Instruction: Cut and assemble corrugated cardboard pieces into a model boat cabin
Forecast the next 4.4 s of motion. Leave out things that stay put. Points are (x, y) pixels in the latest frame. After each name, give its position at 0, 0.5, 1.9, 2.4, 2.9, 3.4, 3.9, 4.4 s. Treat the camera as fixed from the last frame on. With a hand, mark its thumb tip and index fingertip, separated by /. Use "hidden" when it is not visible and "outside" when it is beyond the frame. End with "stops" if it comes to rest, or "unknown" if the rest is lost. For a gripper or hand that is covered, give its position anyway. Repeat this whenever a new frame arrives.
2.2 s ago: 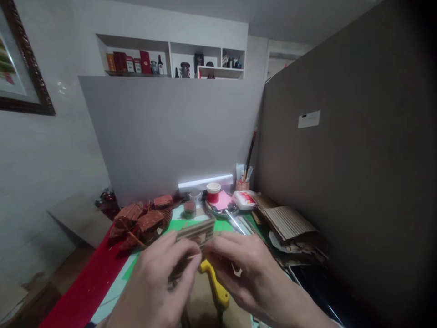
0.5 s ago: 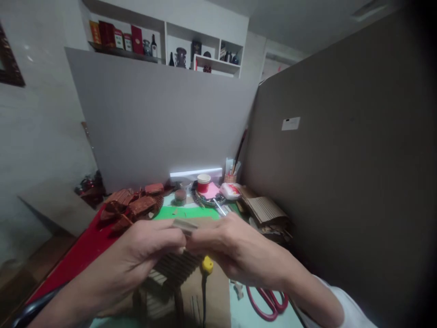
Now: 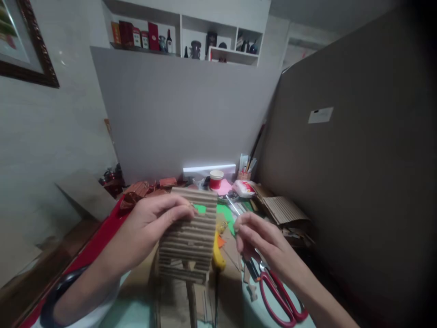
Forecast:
corrugated cardboard panel with window cutouts: (189, 236) (210, 241) outside outside (140, 250) (144, 251) (150, 244) (164, 206)
yellow hot glue gun: (218, 244) (218, 244) (218, 244) (218, 244) (216, 238) (212, 238) (227, 225) (227, 216)
thin wooden stick: (193, 210) (202, 202) hidden hidden hidden hidden hidden hidden
left hand: (191, 204)/(193, 221) (204, 202)/(205, 213) unknown
right hand: (238, 222)/(238, 231) (226, 250)/(237, 266) outside outside (228, 275)/(215, 270) (217, 250)/(219, 244) (227, 231)/(230, 226) (232, 238)/(228, 231)

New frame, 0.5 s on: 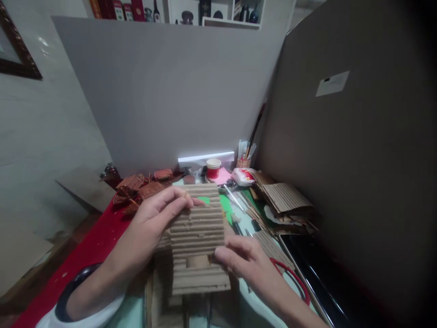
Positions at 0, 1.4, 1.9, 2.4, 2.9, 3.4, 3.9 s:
corrugated cardboard panel with window cutouts: (197, 239) outside outside (126, 249) (129, 251) (131, 245) (136, 203)
yellow hot glue gun: (211, 244) (211, 244) (211, 244) (208, 233) (207, 232) (221, 218) (218, 210)
right hand: (217, 248)/(229, 265) outside outside (222, 271)/(206, 267) (212, 243)/(215, 237) (221, 224)/(225, 218) (223, 234)/(220, 225)

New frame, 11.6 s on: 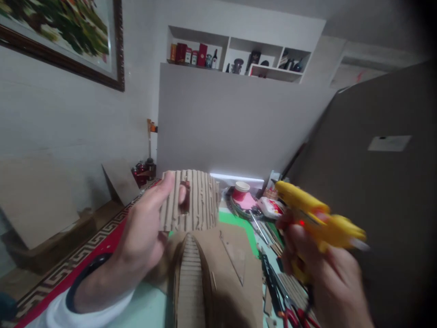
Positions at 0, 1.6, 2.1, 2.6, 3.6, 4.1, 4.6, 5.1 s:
corrugated cardboard panel with window cutouts: (192, 201) (255, 262) (246, 246) (253, 236) (230, 229) (231, 230) (233, 233) (246, 255)
yellow hot glue gun: (320, 226) hidden hidden hidden (260, 234) stops
thin wooden stick: hidden hidden hidden hidden (232, 238) (233, 239) (234, 237) (239, 251)
left hand: (176, 175)/(182, 191) (230, 217)/(236, 210) (225, 212)/(230, 203) (225, 202)/(233, 199) (220, 211)/(222, 200) (224, 211)/(226, 204) (225, 212)/(228, 206) (235, 219)/(246, 213)

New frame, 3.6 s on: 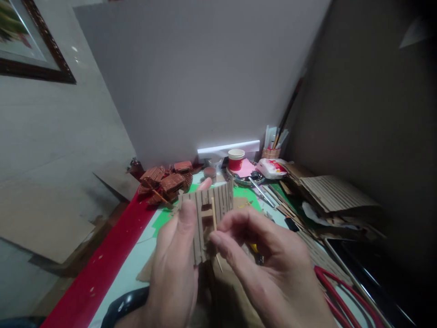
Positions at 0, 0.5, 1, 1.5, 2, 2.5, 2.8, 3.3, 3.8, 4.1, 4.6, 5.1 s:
corrugated cardboard panel with window cutouts: (213, 214) (215, 215) (217, 219) (236, 246) (245, 261) (247, 255) (249, 237) (238, 238) (235, 238) (239, 242) (251, 237) (235, 249)
thin wooden stick: (215, 228) (215, 229) (215, 227) (225, 243) (234, 256) (229, 234) (236, 208) (228, 214) (229, 216) (236, 223) (246, 215) (233, 218)
left hand: (192, 196)/(200, 179) (195, 196)/(206, 184) (197, 197)/(208, 185) (215, 201)/(231, 189) (229, 208)/(244, 200) (226, 198)/(237, 201) (242, 215)/(221, 189) (230, 222)/(211, 181) (230, 219)/(209, 184) (239, 223)/(219, 195) (234, 215)/(232, 189) (230, 220)/(225, 185)
right hand: (216, 232)/(220, 243) (220, 234)/(221, 244) (223, 237)/(227, 253) (246, 200)/(246, 206) (240, 209)/(234, 215) (253, 205)/(255, 196) (268, 194)/(269, 185) (268, 214)/(248, 210) (270, 223)/(247, 219) (244, 230)/(250, 173) (262, 202)/(278, 169) (290, 216)/(274, 193)

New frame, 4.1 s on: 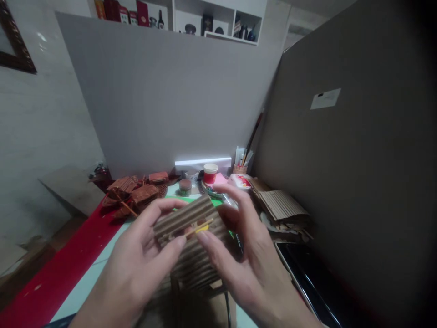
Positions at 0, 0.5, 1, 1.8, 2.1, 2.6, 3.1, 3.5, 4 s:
corrugated cardboard panel with window cutouts: (198, 244) (206, 239) (194, 251) (201, 250) (200, 247) (193, 238) (197, 247) (189, 263) (210, 238)
thin wooden stick: (197, 229) (205, 221) (195, 225) (198, 234) (199, 234) (195, 213) (195, 215) (189, 223) (210, 203)
left hand: (199, 228)/(186, 206) (194, 221)/(198, 201) (191, 226)/(193, 197) (202, 237)/(200, 217) (203, 238)/(199, 219) (188, 217)/(186, 191) (169, 217)/(172, 209) (178, 216)/(187, 202) (143, 189)/(143, 187)
right hand: (202, 234)/(210, 189) (217, 211)/(230, 186) (234, 220)/(220, 204) (220, 233)/(211, 243) (219, 238)/(211, 247) (226, 205)/(230, 232) (222, 208)/(231, 240) (215, 215)/(234, 246) (230, 200)/(241, 222)

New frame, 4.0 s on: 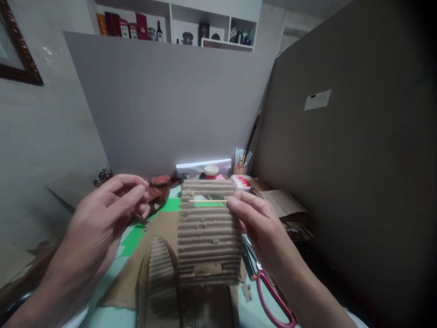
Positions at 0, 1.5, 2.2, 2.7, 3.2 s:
corrugated cardboard panel with window cutouts: (209, 233) (214, 272) (212, 278) (205, 257) (164, 216)
thin wooden stick: (208, 201) (203, 240) (200, 257) (195, 247) (159, 210)
left hand: (147, 190)/(147, 188) (167, 206)/(168, 212) (187, 214)/(172, 237) (192, 224)/(187, 238) (147, 195)/(143, 202)
right hand: (227, 198)/(238, 218) (220, 214)/(226, 236) (212, 226)/(229, 248) (217, 209)/(232, 232) (248, 209)/(249, 222)

